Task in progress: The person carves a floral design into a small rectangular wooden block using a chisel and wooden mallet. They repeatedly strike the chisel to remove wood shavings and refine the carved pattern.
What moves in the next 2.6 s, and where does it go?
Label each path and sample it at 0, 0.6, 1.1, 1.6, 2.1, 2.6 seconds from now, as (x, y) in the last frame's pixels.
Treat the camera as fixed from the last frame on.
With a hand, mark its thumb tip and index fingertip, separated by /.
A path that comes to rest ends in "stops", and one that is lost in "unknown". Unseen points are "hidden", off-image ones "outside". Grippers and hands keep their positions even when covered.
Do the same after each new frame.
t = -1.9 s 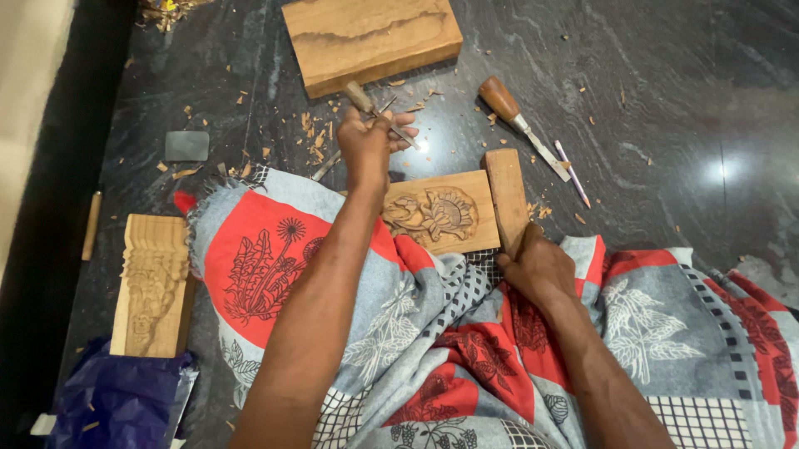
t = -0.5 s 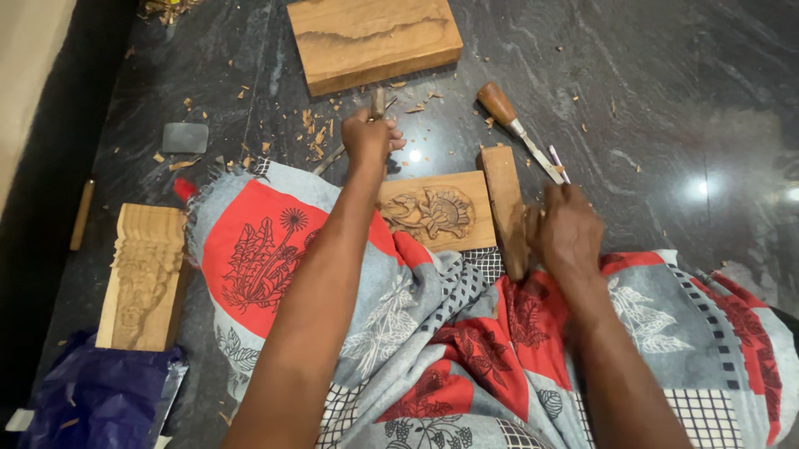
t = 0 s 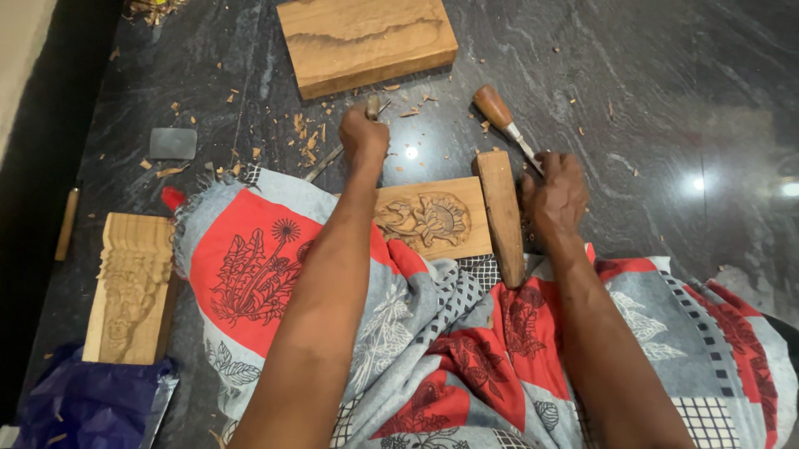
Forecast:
small thin chisel with dark wooden handle: (371, 115) hidden hidden (373, 132) stops
large chisel with thick orange-brown handle: (511, 130) (519, 135) (406, 176) (349, 160) (358, 162) (367, 162)
flat wooden club mallet: (501, 212) (501, 212) (501, 212) (501, 212) (510, 216) (517, 223)
left hand: (373, 120)/(377, 119) (381, 116)/(366, 96) (387, 138)/(399, 120) (321, 117)/(326, 122) (353, 123)/(347, 125) (371, 129)/(367, 126)
right hand: (526, 177)/(538, 157) (537, 167)/(543, 159) (451, 194)/(448, 191) (518, 223)/(539, 216) (505, 248)/(529, 213) (511, 246)/(520, 226)

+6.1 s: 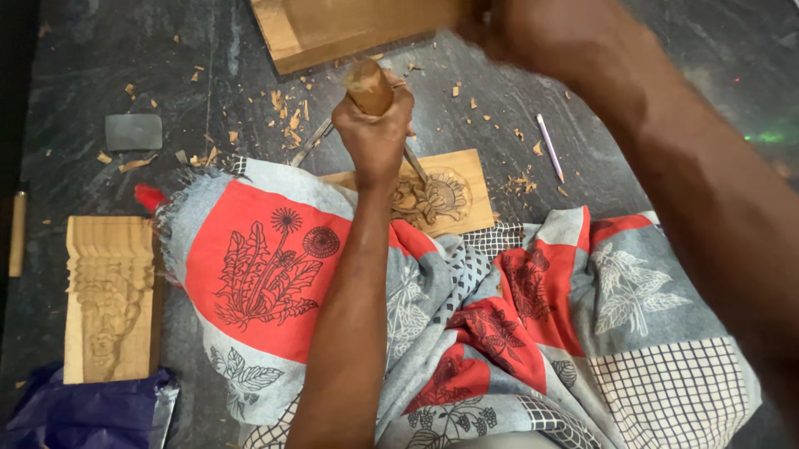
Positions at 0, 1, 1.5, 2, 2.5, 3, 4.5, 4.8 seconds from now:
large chisel with thick orange-brown handle: (387, 125) (383, 124) (393, 124) (394, 132) (387, 135) (380, 125) (432, 131) (464, 106)
flat wooden club mallet: (393, 15) (636, 41) (508, 42) (393, 43) (383, 24) (573, 177) (541, 199) (580, 175)
left hand: (403, 87)/(397, 79) (399, 90)/(393, 85) (412, 93)/(404, 83) (409, 96)/(400, 84) (403, 107)/(392, 93) (399, 81)/(392, 81) (463, 99)/(455, 92) (501, 88)/(490, 76)
right hand: (466, 29)/(473, 15) (582, 75)/(641, 26) (541, 33)/(575, 27) (465, 47)/(450, 19) (464, 42)/(446, 6) (547, 195)/(556, 187) (529, 208)/(529, 206) (556, 204)/(566, 187)

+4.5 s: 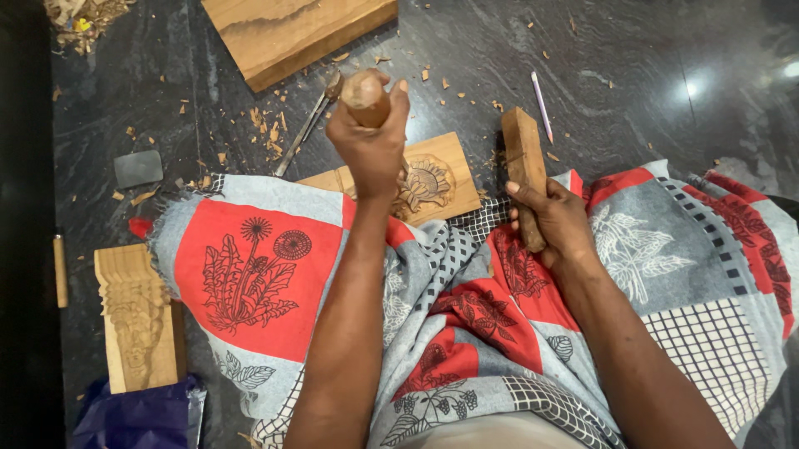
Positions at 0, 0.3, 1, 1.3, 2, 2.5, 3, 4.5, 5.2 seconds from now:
large chisel with thick orange-brown handle: (377, 125) (414, 92) (411, 129) (448, 125) (334, 110) (376, 128) (379, 131) (452, 141) (316, 108)
flat wooden club mallet: (527, 172) (557, 141) (705, 114) (761, 137) (584, 131) (574, 130) (570, 133) (576, 90) (513, 167)
left hand: (402, 86)/(390, 82) (448, 65)/(435, 55) (443, 100)/(429, 90) (483, 109)/(470, 90) (364, 67)/(355, 58) (399, 101)/(395, 92) (403, 103)/(399, 94) (483, 133)/(476, 108) (316, 57)/(309, 50)
right hand: (513, 184)/(517, 181) (532, 177)/(546, 156) (610, 182)/(705, 143) (641, 186)/(768, 152) (556, 198)/(618, 132) (550, 199)/(606, 134) (547, 201)/(603, 135) (547, 159)/(607, 88) (499, 194)/(505, 178)

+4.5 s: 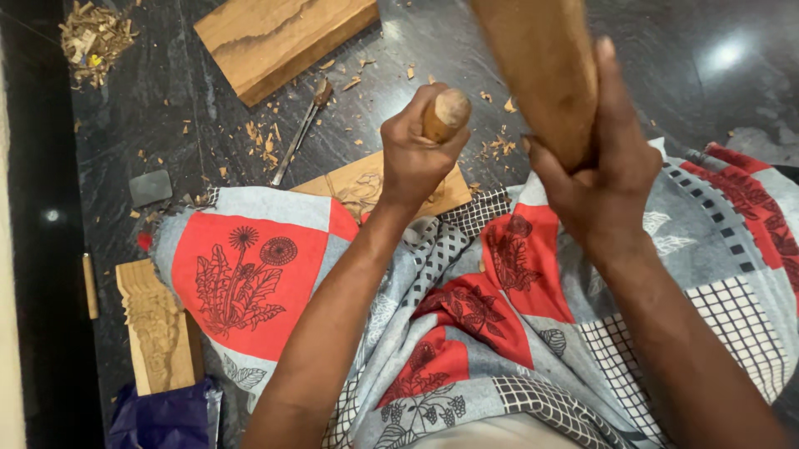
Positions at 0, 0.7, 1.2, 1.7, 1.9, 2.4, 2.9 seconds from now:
large chisel with thick orange-brown handle: (434, 132) (298, 113) (300, 114) (305, 112) (311, 104) (324, 112) (325, 114)
flat wooden club mallet: (546, 69) (511, 153) (506, 154) (509, 155) stops
left hand: (466, 121)/(455, 97) (292, 63)/(286, 57) (293, 69)/(291, 62) (273, 51)/(287, 66) (277, 42)/(301, 68) (282, 54)/(315, 76) (283, 56)/(319, 77)
right hand: (529, 144)/(570, 63) (498, 182)/(505, 165) (497, 183)/(503, 172) (501, 181)/(503, 175) (502, 180)/(504, 174) stops

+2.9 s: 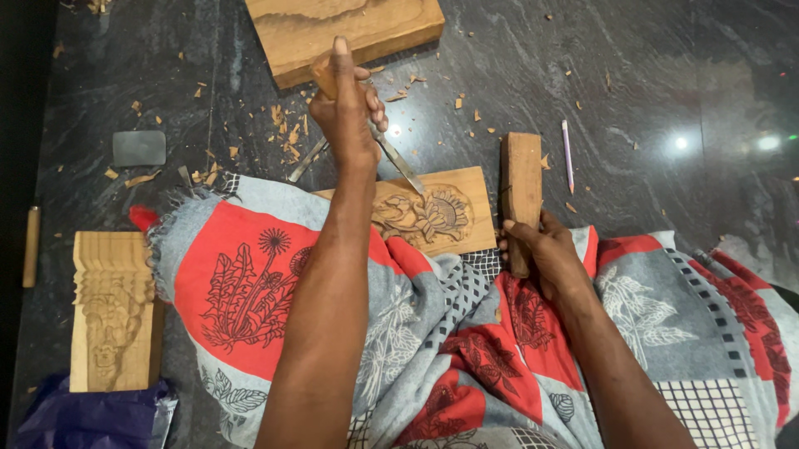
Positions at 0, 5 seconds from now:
left hand: (338, 47)/(364, 78) (338, 66)/(343, 84)
right hand: (511, 223)/(511, 214) (531, 21)/outside

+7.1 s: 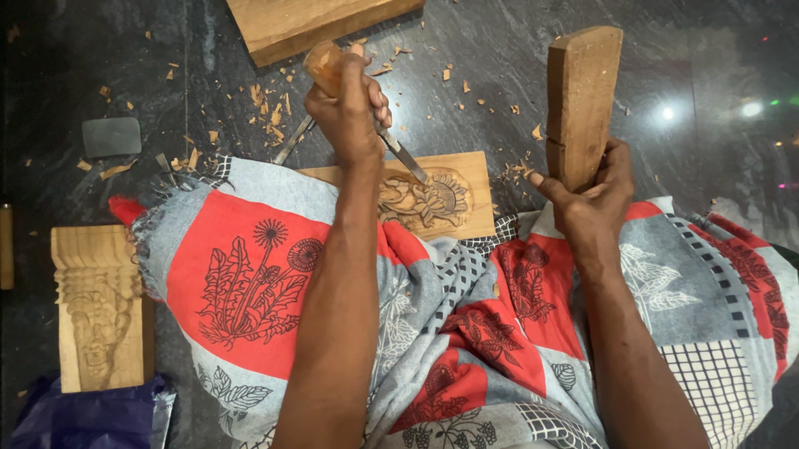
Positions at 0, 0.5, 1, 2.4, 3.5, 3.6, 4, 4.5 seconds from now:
large chisel with thick orange-brown handle: (362, 109) (364, 107) (364, 115) (365, 122) (372, 127) (375, 125) (384, 120) (532, 164)
flat wooden club mallet: (581, 115) (579, 77) hidden (554, 45) (351, 22) outside (584, 133) (543, 214)
left hand: (355, 52)/(369, 65) (361, 52)/(370, 66) (368, 64)/(362, 65) (367, 62)/(363, 70) (384, 87)/(372, 81) (388, 83)/(373, 75) (399, 72)/(389, 65) (563, 160)/(554, 111)
right hand: (534, 174)/(584, 138) (532, 150)/(588, 106) (419, 34)/(413, 15) (531, 117)/(586, 20) (458, 20)/outside (457, 10)/outside (541, 181)/(561, 165) (534, 220)/(529, 221)

